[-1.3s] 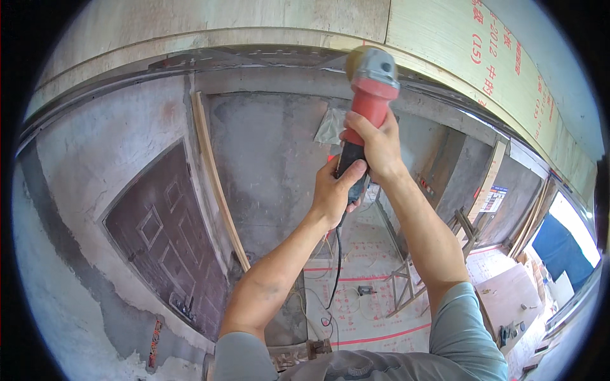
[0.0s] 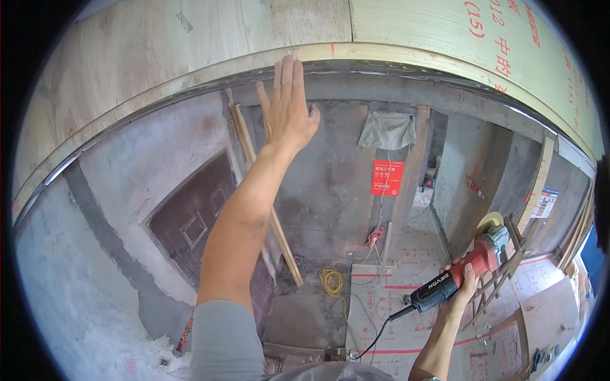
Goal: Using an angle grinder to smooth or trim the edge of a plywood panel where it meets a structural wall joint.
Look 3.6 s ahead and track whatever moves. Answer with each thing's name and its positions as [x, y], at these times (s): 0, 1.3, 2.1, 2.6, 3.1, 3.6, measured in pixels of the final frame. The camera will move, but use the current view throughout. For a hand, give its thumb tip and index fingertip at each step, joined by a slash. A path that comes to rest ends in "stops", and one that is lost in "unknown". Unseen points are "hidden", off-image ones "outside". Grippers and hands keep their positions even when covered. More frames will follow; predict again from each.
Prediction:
red and black angle grinder: [469, 267] [328, 126] [329, 126] [426, 207] [473, 270] [423, 278]
left hand: [314, 106]/[298, 62] [323, 177]/[340, 187] [320, 177]/[331, 192] [331, 142]/[305, 102] [295, 97]/[288, 58] [385, 326]/[395, 296]
right hand: [470, 263]/[464, 259] [306, 134]/[325, 120] [306, 129]/[323, 119] [420, 200]/[425, 193] [477, 264]/[473, 260] [427, 272]/[421, 270]

